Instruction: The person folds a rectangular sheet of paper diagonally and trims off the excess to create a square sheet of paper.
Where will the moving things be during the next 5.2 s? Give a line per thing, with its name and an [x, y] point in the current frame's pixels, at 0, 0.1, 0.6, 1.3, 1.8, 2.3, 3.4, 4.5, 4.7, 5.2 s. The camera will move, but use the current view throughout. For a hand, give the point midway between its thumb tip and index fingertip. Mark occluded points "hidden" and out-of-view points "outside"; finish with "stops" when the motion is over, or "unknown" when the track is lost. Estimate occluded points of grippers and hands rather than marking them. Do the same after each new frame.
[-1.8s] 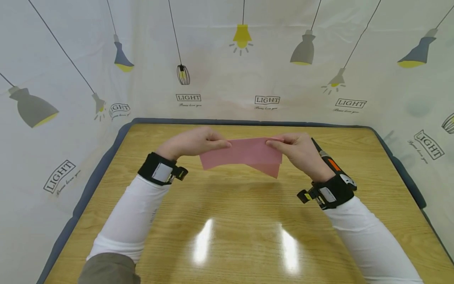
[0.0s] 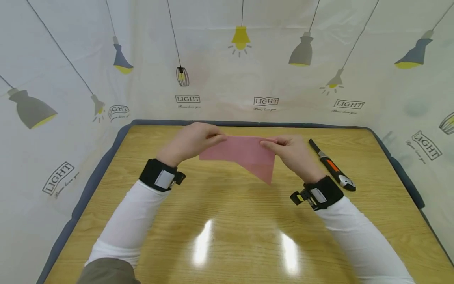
folded pink paper sheet: [243, 153] [238, 153] [232, 157] [226, 158] [230, 160] [237, 155] [251, 149] [250, 150] [250, 151] [245, 159]
left hand: [227, 142] [235, 141] [246, 143] [251, 143] [242, 144] [234, 143] [213, 136] [208, 134] [207, 133] [207, 139]
right hand: [261, 143] [256, 143] [252, 144] [246, 152] [251, 147] [258, 146] [276, 140] [274, 141] [273, 142] [267, 148]

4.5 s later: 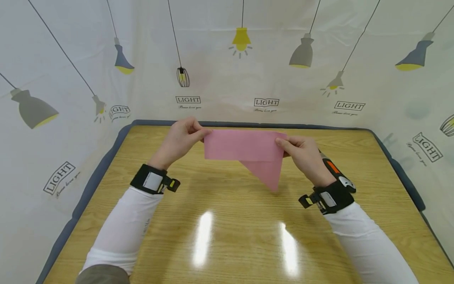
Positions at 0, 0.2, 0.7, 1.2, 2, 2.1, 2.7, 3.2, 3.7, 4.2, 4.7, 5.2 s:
folded pink paper sheet: [250, 151] [250, 151] [245, 160] [245, 175] [245, 177] [245, 178] [245, 176] [244, 177] [242, 170] [245, 166] [249, 168] [249, 168]
left hand: [208, 135] [207, 134] [207, 140] [209, 155] [213, 157] [216, 155] [256, 186] [256, 187] [249, 182] [247, 178] stops
right hand: [274, 142] [273, 143] [267, 149] [264, 162] [267, 166] [267, 166] [266, 162] [258, 168] [260, 171] [261, 179] [257, 185] [257, 186]

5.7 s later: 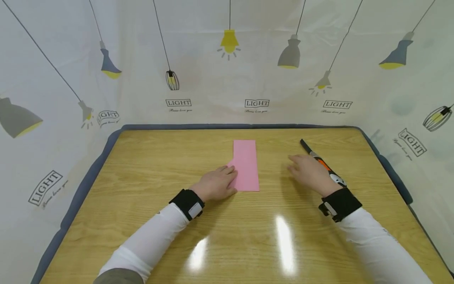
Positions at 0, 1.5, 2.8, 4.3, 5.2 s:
folded pink paper sheet: [242, 169] [241, 168] [235, 166] stops
black and orange utility knife: [323, 164] [303, 162] [276, 180] stops
right hand: [285, 161] [301, 167] [278, 184] stops

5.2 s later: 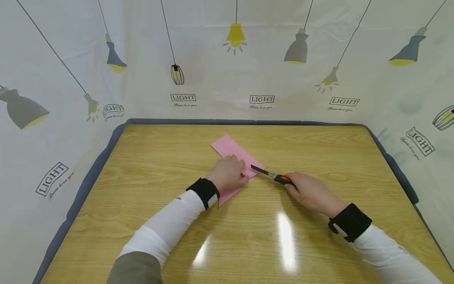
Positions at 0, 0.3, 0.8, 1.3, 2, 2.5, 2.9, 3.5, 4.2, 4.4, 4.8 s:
black and orange utility knife: [281, 178] [283, 179] [281, 179] [279, 177] [280, 176] [280, 176] [279, 177] [278, 177] [291, 173] stops
right hand: [283, 183] [285, 182] [283, 180] [281, 177] [281, 177] [281, 176] [279, 177] [279, 177] [291, 173] stops

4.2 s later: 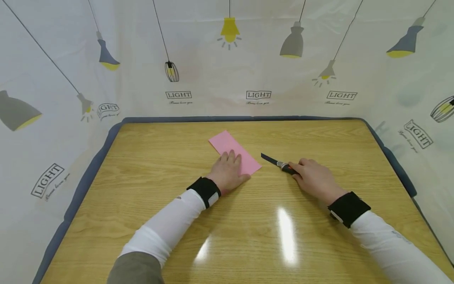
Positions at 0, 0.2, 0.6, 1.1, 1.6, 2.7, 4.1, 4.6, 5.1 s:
black and orange utility knife: [288, 169] [288, 169] [288, 170] [291, 173] [283, 175] [270, 167] stops
right hand: [288, 169] [288, 169] [289, 171] [292, 172] [283, 173] [271, 165] stops

